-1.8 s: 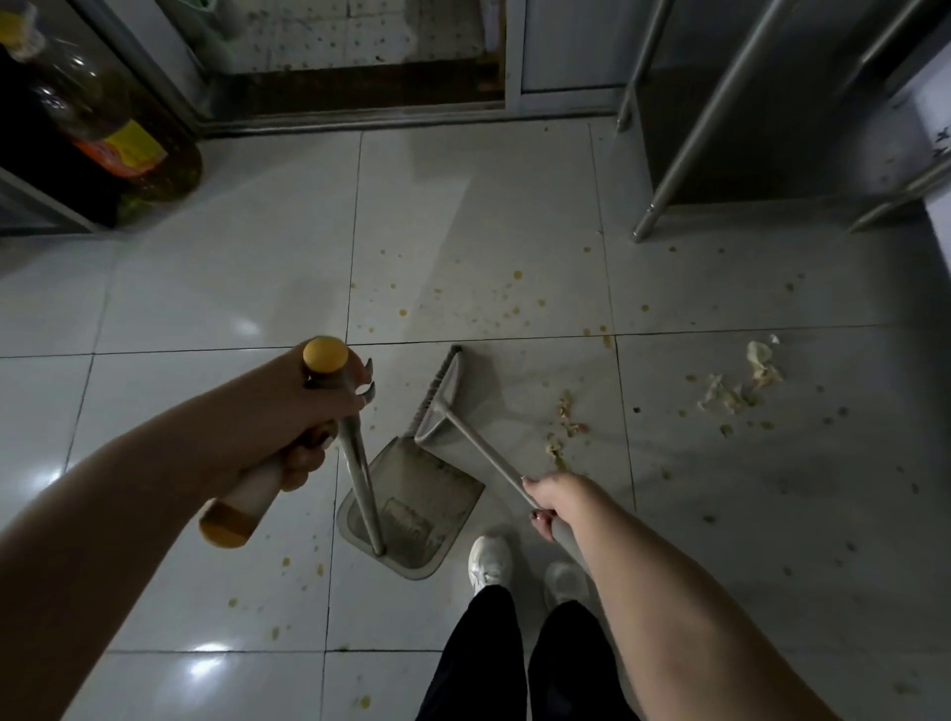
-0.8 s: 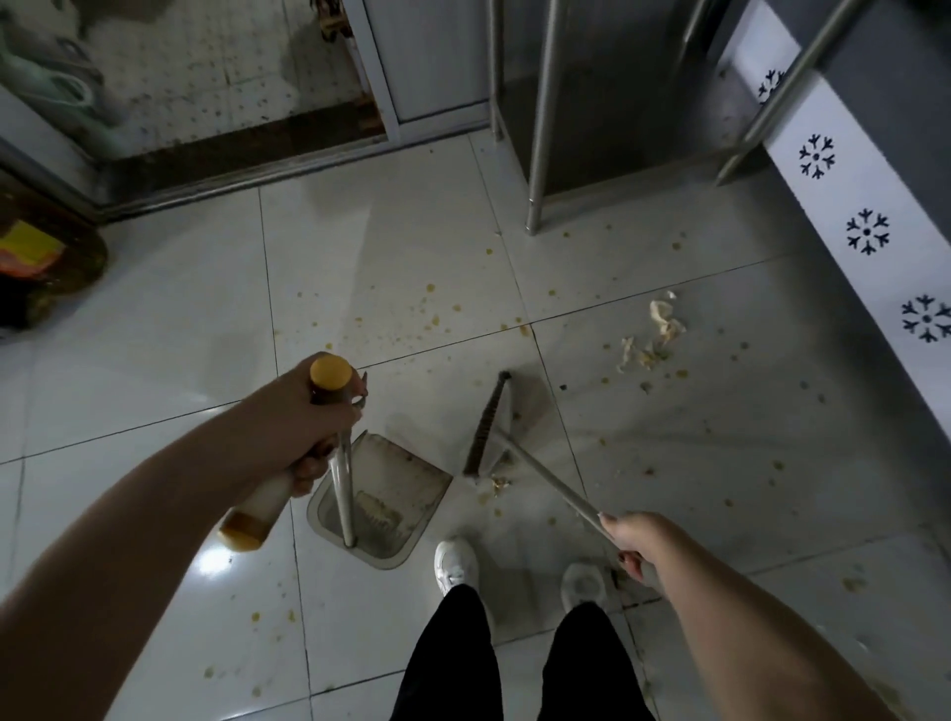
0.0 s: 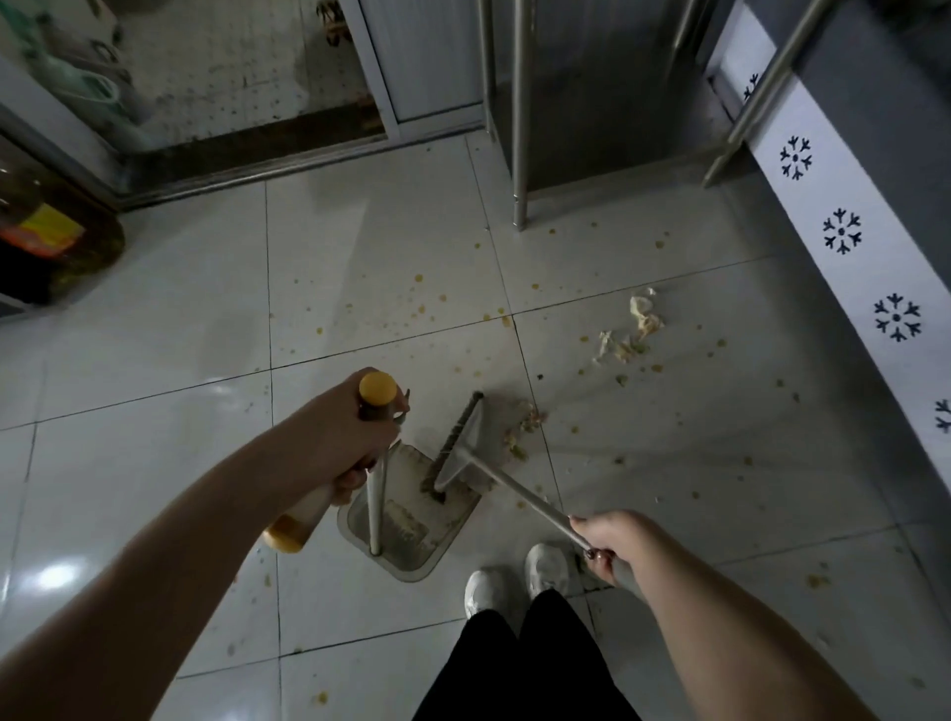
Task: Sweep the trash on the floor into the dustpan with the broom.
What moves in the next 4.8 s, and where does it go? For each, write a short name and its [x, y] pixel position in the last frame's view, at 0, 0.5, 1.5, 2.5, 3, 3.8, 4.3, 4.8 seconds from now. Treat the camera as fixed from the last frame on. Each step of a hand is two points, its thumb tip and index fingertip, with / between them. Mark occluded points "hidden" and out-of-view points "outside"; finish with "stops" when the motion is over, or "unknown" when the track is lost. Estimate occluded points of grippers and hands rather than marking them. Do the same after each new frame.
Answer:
gray long-handled dustpan: [400, 505] [334, 573] [390, 538] [530, 414] [575, 257] [666, 84] [675, 67] [603, 92]
gray broom with yellow tip: [513, 486] [594, 524] [627, 516] [659, 465] [668, 335] [697, 216] [692, 239] [670, 334]
pile of food scraps: [630, 332] [630, 332] [630, 332] [630, 332] [635, 333] [625, 341] [623, 347] [630, 389]
left hand: [395, 421]/[405, 413] [352, 458]/[354, 453] [401, 428]/[399, 424] [513, 296]/[523, 285] [570, 168]/[577, 156] [669, 41]/[681, 30] [676, 37]/[691, 23] [641, 63]/[656, 43]
right hand: [564, 522]/[591, 556] [657, 565]/[675, 584] [697, 570]/[714, 633] [716, 514]/[741, 561] [694, 377]/[706, 406] [712, 253]/[715, 269] [701, 275]/[705, 288] [679, 383]/[670, 396]

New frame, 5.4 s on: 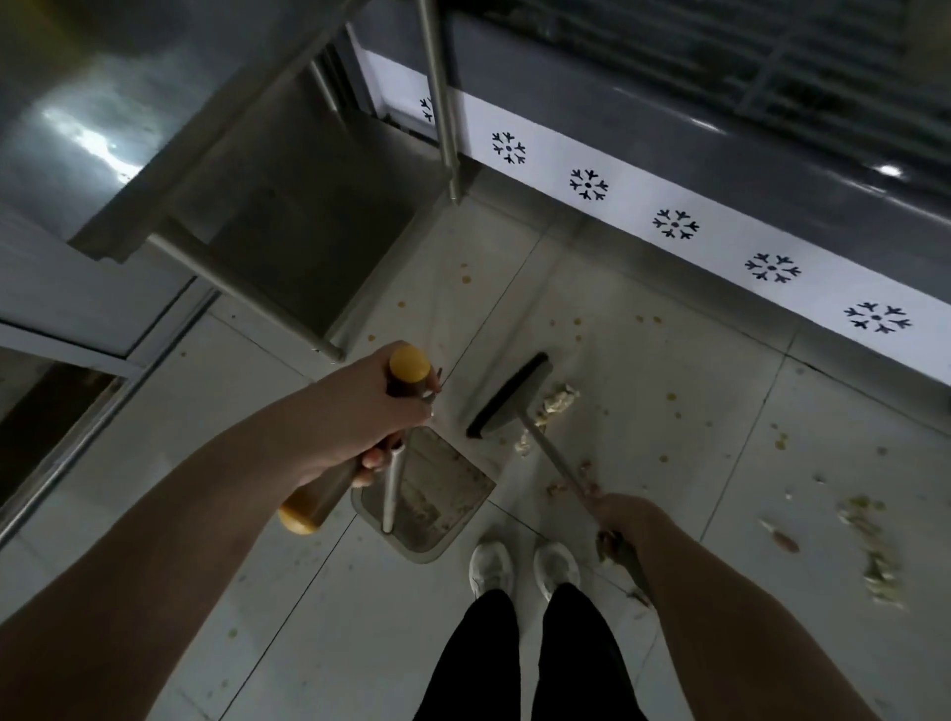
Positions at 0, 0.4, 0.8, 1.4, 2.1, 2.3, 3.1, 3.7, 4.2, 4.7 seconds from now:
gray long-handled dustpan: [418, 489] [455, 535] [530, 582] outside outside outside outside outside outside outside
gray broom with yellow tip: [553, 455] [618, 506] [588, 487] [759, 628] [737, 689] outside outside outside outside outside
pile of food scraps: [547, 416] [587, 464] [587, 445] [632, 523] [636, 541] [664, 545] [682, 514] [682, 541] [683, 540] [679, 530]
left hand: [430, 411]/[434, 395] [477, 453]/[483, 439] [531, 495]/[542, 479] [720, 703]/[744, 703] outside outside outside outside outside outside
right hand: [581, 493]/[593, 524] [673, 568]/[686, 616] [616, 535]/[626, 553] [821, 698]/outside outside outside outside outside outside outside

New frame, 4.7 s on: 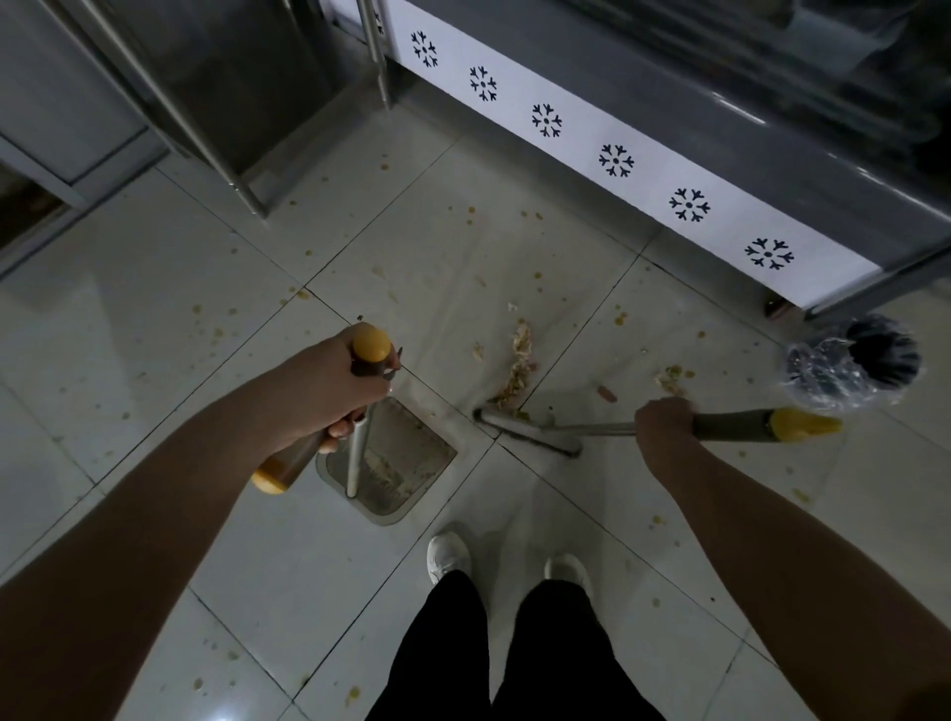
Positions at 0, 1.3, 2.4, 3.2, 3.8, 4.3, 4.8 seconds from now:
gray long-handled dustpan: [380, 453] [882, 533] outside outside [795, 399] [714, 396] [705, 323]
gray broom with yellow tip: [594, 430] [894, 460] [932, 349] [864, 363] [732, 385] [730, 319] [674, 299]
pile of food scraps: [517, 369] [682, 402] [682, 402] [605, 397] [531, 378] [534, 376] [529, 382]
left hand: [385, 388]/[394, 369] [856, 419]/[883, 402] outside [922, 294]/[933, 278] [755, 335]/[759, 320] [675, 324]/[684, 305] [651, 277]/[665, 265]
right hand: [659, 430]/[664, 422] outside outside [917, 396]/[906, 408] [777, 418]/[799, 430] [783, 341]/[807, 358] [733, 302]/[732, 312]

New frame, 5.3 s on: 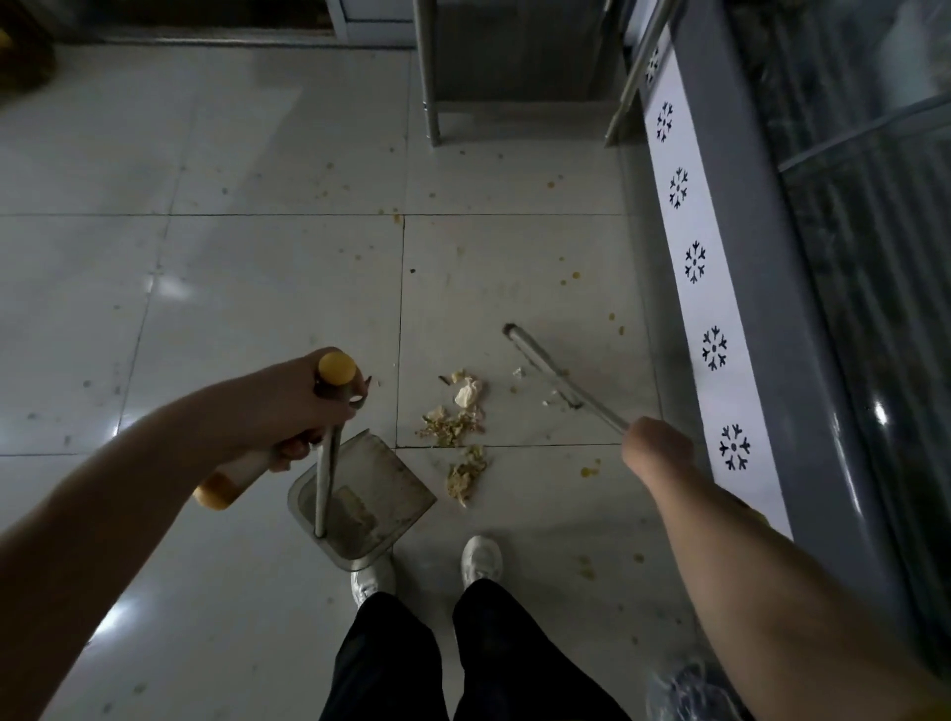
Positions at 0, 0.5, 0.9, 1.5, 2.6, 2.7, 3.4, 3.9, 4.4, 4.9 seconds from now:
gray long-handled dustpan: [354, 494] [317, 475] [174, 486] [8, 414] [144, 290] [156, 286] [182, 283] [95, 450] [81, 603] [321, 695]
gray broom with yellow tip: [584, 397] [517, 413] [469, 363] [333, 392] [357, 325] [365, 330] [387, 359] [396, 455] [437, 466] [532, 499]
pile of food scraps: [458, 431] [457, 436] [450, 434] [450, 430] [450, 430] [450, 430] [441, 423] [430, 442] [418, 461] [445, 493]
left hand: [354, 409]/[361, 398] [316, 401]/[319, 393] [169, 377]/[175, 372] [36, 366]/[9, 356] [131, 260]/[132, 246] [148, 253]/[149, 240] [172, 268]/[152, 256] [61, 385]/[56, 374] [42, 523]/[60, 490] [228, 651]/[219, 624]
right hand: [647, 442]/[648, 439] [577, 435]/[579, 443] [526, 383]/[531, 401] [380, 424]/[373, 445] [365, 351]/[367, 370] [372, 363]/[374, 384] [398, 388]/[402, 410] [413, 492]/[404, 521] [460, 520]/[468, 551] [554, 540]/[571, 561]

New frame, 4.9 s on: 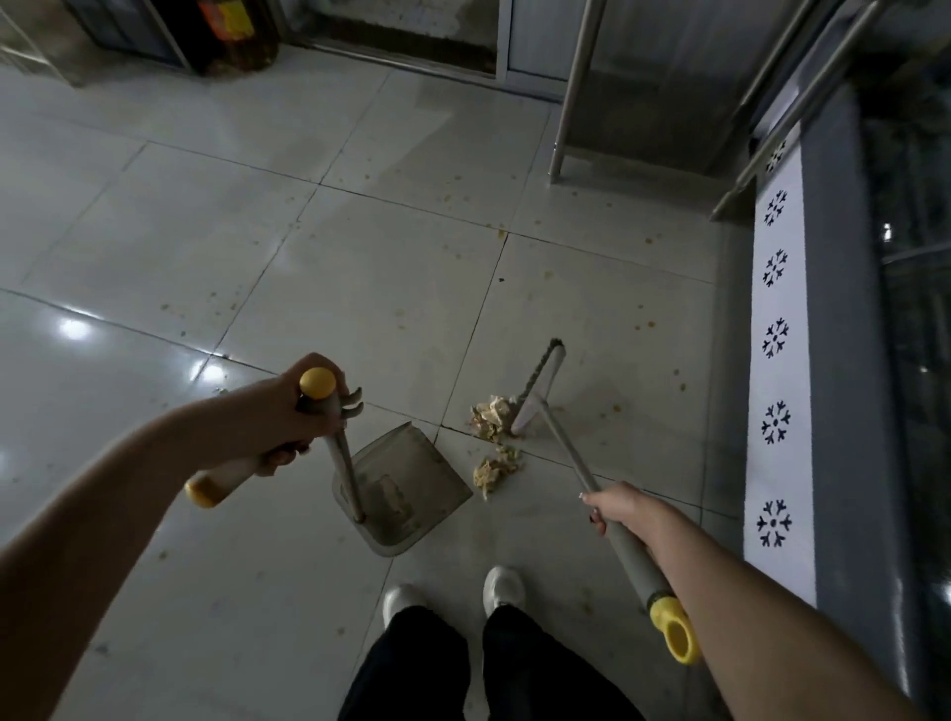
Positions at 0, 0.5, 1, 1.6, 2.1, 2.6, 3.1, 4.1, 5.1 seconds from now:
gray long-handled dustpan: [391, 483] [407, 626] [485, 569] [489, 523] [486, 498] [490, 504] [488, 507] [490, 535] [472, 550]
gray broom with yellow tip: [574, 453] [593, 468] [600, 417] [593, 404] [589, 420] [554, 476] [567, 433] [558, 484] [546, 480]
pile of food scraps: [493, 439] [499, 468] [537, 435] [537, 435] [525, 419] [512, 455] [507, 455] [486, 523] [467, 539]
left hand: [343, 420]/[341, 401] [370, 540]/[366, 511] [453, 499]/[430, 471] [480, 466]/[461, 444] [476, 428]/[454, 410] [481, 433]/[457, 412] [477, 443]/[455, 423] [470, 467]/[452, 448] [447, 488]/[430, 467]
right hand: [582, 496]/[595, 513] [618, 534]/[631, 520] [644, 459]/[640, 453] [630, 429]/[634, 430] [603, 441]/[614, 450] [575, 491]/[597, 503] [582, 452]/[595, 466] [569, 483]/[590, 491] [564, 470]/[583, 476]

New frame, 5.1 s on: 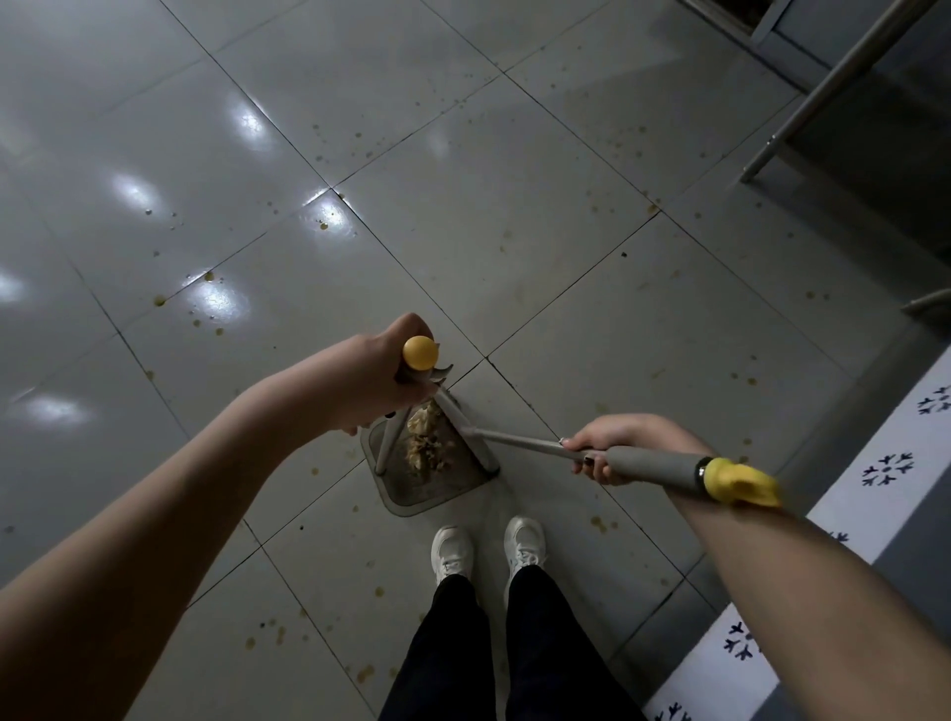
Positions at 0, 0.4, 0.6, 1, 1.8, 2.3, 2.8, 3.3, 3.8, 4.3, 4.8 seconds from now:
gray long-handled dustpan: [422, 450] [418, 448] [419, 450] [423, 459] [262, 557] [156, 579] [206, 482] [234, 446] [228, 449] [222, 452] [223, 464]
gray broom with yellow tip: [541, 446] [499, 470] [524, 458] [505, 474] [472, 512] [430, 508] [445, 460] [431, 445] [409, 452] [379, 470] [389, 461]
pile of food scraps: [425, 440] [426, 443] [426, 443] [426, 443] [273, 549] [156, 580] [197, 480] [219, 440] [255, 444] [242, 451] [242, 451]
left hand: [432, 383]/[428, 353] [430, 379]/[425, 353] [430, 380]/[422, 353] [426, 388]/[419, 365] [226, 499]/[227, 473] [143, 495]/[141, 459] [210, 411]/[219, 371] [267, 383]/[272, 347] [248, 384]/[253, 348] [235, 384]/[243, 352] [223, 391]/[234, 358]
right hand: [564, 449]/[578, 464] [501, 482]/[507, 492] [537, 463]/[551, 476] [511, 490]/[519, 500] [489, 519]/[492, 538] [437, 531]/[436, 549] [440, 479]/[446, 492] [428, 467]/[431, 481] [425, 449]/[430, 475] [393, 483]/[395, 496] [406, 482]/[405, 495]

